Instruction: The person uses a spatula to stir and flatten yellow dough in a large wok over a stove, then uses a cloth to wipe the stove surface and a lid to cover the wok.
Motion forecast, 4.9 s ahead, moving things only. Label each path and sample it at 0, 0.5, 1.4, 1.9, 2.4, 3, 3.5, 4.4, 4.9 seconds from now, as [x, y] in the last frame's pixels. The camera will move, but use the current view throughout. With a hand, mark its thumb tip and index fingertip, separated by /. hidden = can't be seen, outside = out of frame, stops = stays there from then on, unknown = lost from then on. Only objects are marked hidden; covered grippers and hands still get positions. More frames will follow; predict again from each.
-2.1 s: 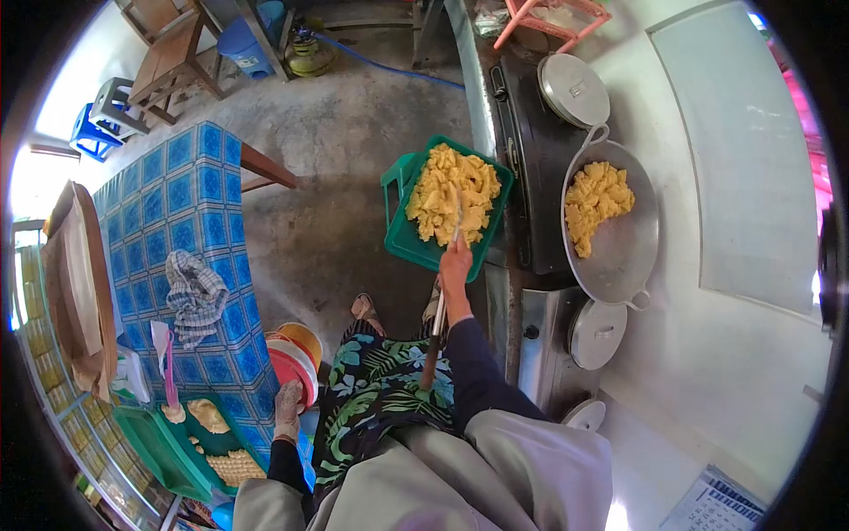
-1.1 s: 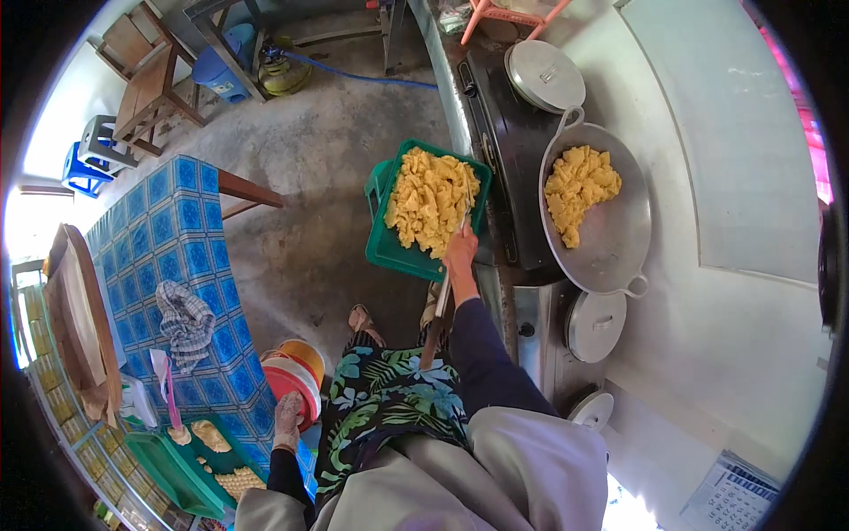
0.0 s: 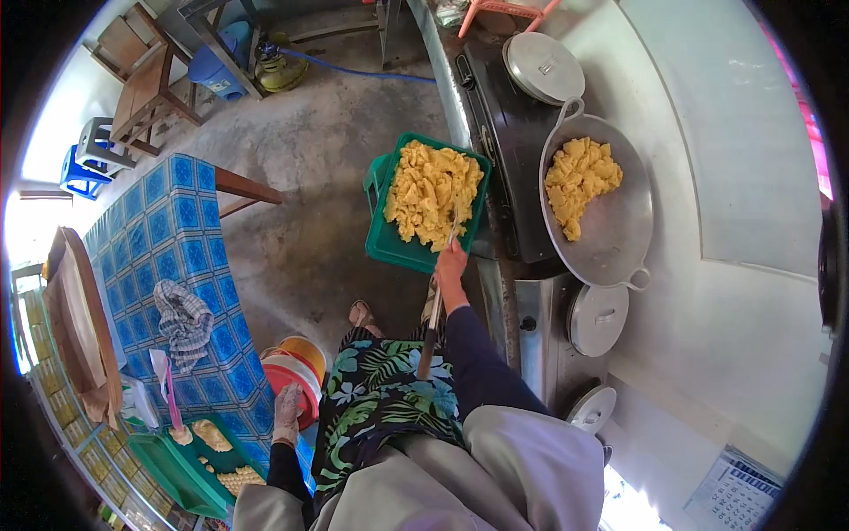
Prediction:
long metal spatula with wooden handle: [440, 289] [448, 277] [416, 290] [444, 319] [449, 318] [459, 302] [678, 244] [667, 213] [664, 217]
left hand: [296, 388]/[297, 384] [295, 396]/[294, 391] [298, 404]/[299, 400] [293, 396]/[297, 392] [296, 400]/[299, 398] [292, 379]/[294, 377] [309, 348]/[312, 354] [352, 367]/[354, 370] [369, 382]/[369, 386]
right hand: [450, 243]/[452, 235] [461, 228]/[458, 225] [410, 242]/[408, 237] [436, 283]/[438, 271] [448, 280]/[445, 276] [456, 272]/[454, 259] [652, 212]/[652, 210] [637, 202]/[636, 205] [634, 194]/[633, 195]

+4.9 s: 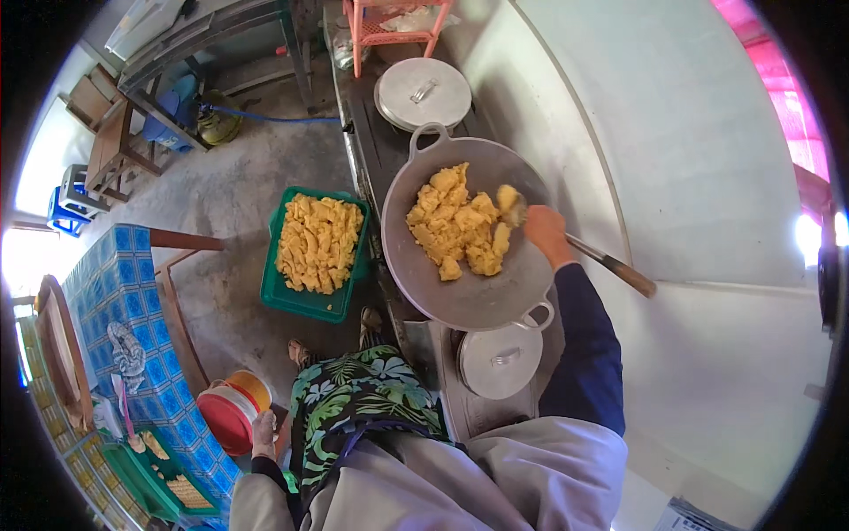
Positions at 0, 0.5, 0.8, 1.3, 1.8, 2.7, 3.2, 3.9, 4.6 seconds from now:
long metal spatula with wooden handle: [573, 240] [570, 226] [564, 230] [502, 144] [543, 228] [493, 286] [419, 280] [487, 271] [491, 266]
left hand: [270, 411]/[272, 414] [261, 411]/[266, 413] [276, 418]/[278, 420] [258, 401]/[264, 405] [276, 422]/[282, 429] [269, 407]/[275, 410] [216, 331]/[219, 333] [218, 340]/[222, 344] [244, 368]/[248, 368]
right hand: [531, 219]/[532, 220] [532, 199]/[534, 202] [528, 195]/[532, 198] [462, 174]/[461, 176] [501, 207]/[499, 206] [467, 262]/[472, 263] [422, 220]/[420, 226] [469, 233]/[476, 241] [482, 241]/[482, 250]

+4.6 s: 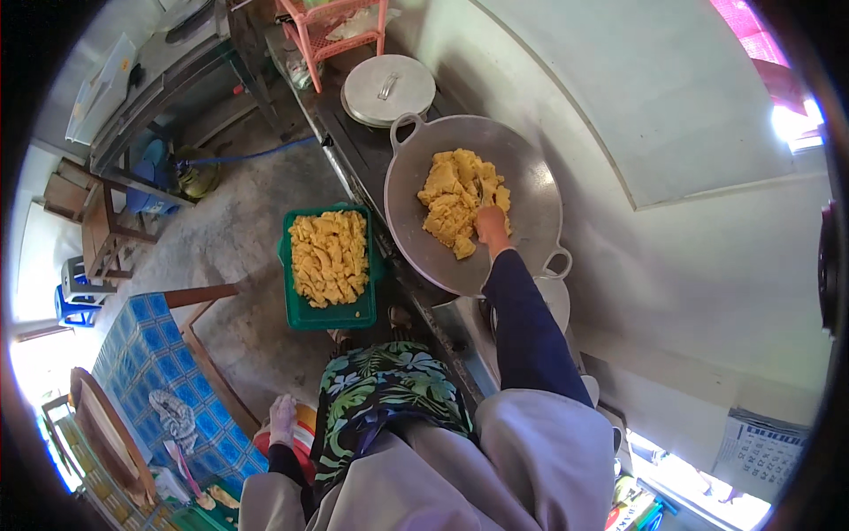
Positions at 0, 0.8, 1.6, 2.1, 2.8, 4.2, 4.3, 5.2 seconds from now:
long metal spatula with wooden handle: [495, 239] [496, 292] [540, 259] [570, 232] [547, 225] [492, 273] [493, 276] [552, 280]
left hand: [289, 399]/[292, 398] [304, 400]/[309, 401] [301, 407]/[307, 409] [312, 411]/[318, 415] [315, 418]/[318, 422] [317, 410]/[320, 412] [313, 410]/[317, 412] [305, 416]/[308, 415]
right hand: [481, 218]/[482, 226] [468, 259]/[472, 264] [498, 225]/[500, 225] [518, 199]/[524, 203] [517, 205]/[521, 208] [463, 254]/[463, 252] [465, 257]/[466, 255] [499, 265]/[505, 266]

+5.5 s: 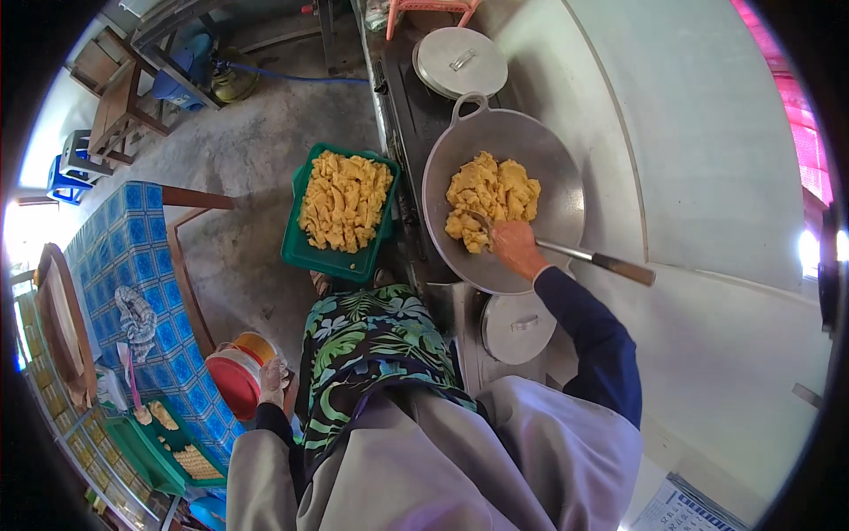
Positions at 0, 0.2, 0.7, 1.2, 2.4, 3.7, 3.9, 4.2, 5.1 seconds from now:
long metal spatula with wooden handle: [557, 248] [555, 209] [564, 232] [429, 274] [369, 282] [373, 291] [370, 317] [363, 288] [368, 319]
left hand: [277, 357]/[278, 359] [275, 354]/[279, 356] [277, 389]/[281, 389] [257, 356]/[260, 352] [210, 335]/[217, 331] [208, 337]/[212, 332] [209, 339]/[214, 334] [207, 330]/[213, 326] [211, 336]/[216, 330]
right hand: [498, 242]/[503, 243] [493, 225]/[500, 226] [510, 227]/[515, 227] [403, 243]/[409, 245] [356, 261]/[362, 243] [365, 277]/[374, 259] [365, 297]/[372, 281] [357, 274]/[367, 260] [360, 303]/[367, 285]

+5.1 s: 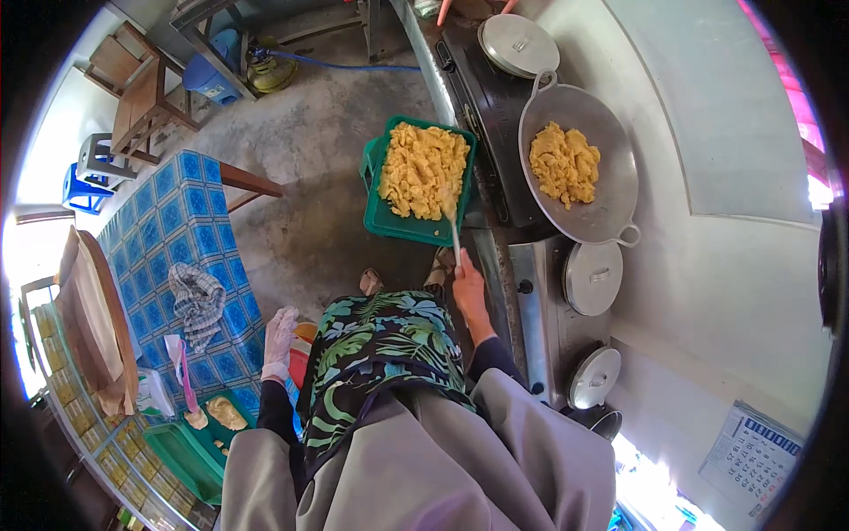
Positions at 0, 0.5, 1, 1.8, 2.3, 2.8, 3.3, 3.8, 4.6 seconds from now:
long metal spatula with wooden handle: [464, 281] [479, 275] [438, 263] [438, 253] [449, 254] [445, 240] [433, 249] [416, 247] [427, 253]
left hand: [292, 313]/[294, 308] [291, 320]/[293, 315] [290, 330]/[292, 325] [290, 326]/[291, 320] [290, 326]/[295, 323] [285, 319]/[289, 315] [281, 324]/[285, 320] [284, 329]/[288, 327] [283, 332]/[286, 329]
right hand: [456, 266]/[461, 249] [466, 265]/[465, 243] [433, 258]/[435, 237] [427, 245]/[424, 226] [438, 248]/[436, 230] [433, 229]/[433, 215] [420, 236]/[424, 221] [407, 229]/[411, 215] [417, 242]/[420, 226]

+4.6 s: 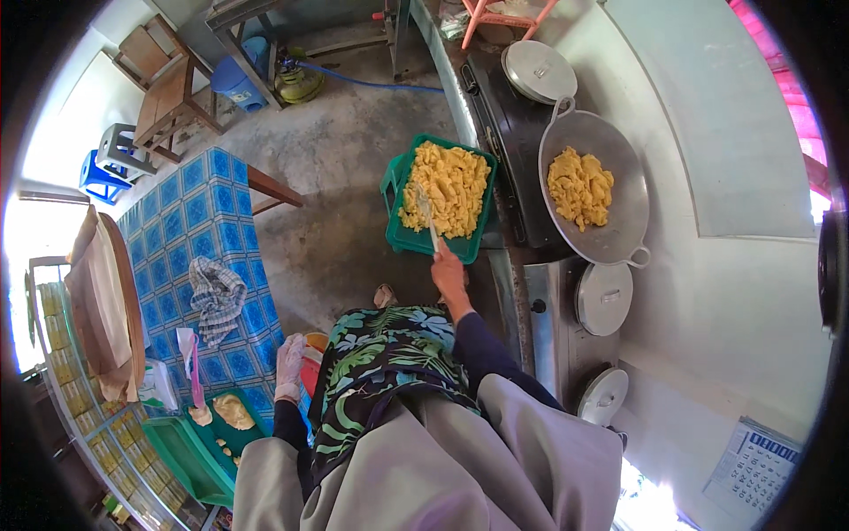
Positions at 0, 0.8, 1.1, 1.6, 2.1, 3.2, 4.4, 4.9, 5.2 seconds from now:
long metal spatula with wooden handle: [444, 268] [431, 275] [438, 269] [461, 257] [447, 238] [491, 203] [479, 282] [476, 247] [498, 261]
left hand: [300, 339]/[302, 337] [297, 335]/[301, 334] [295, 334]/[299, 333] [299, 317]/[304, 317] [306, 353]/[311, 351] [343, 365]/[348, 367] [307, 328]/[310, 326] [304, 313]/[306, 312] [306, 309]/[310, 309]
right hand: [436, 257]/[439, 242] [424, 259]/[428, 244] [433, 253]/[436, 238] [451, 244]/[457, 230] [450, 224]/[456, 209] [483, 202]/[484, 177] [473, 271]/[478, 253] [470, 238]/[480, 224] [503, 262]/[511, 244]

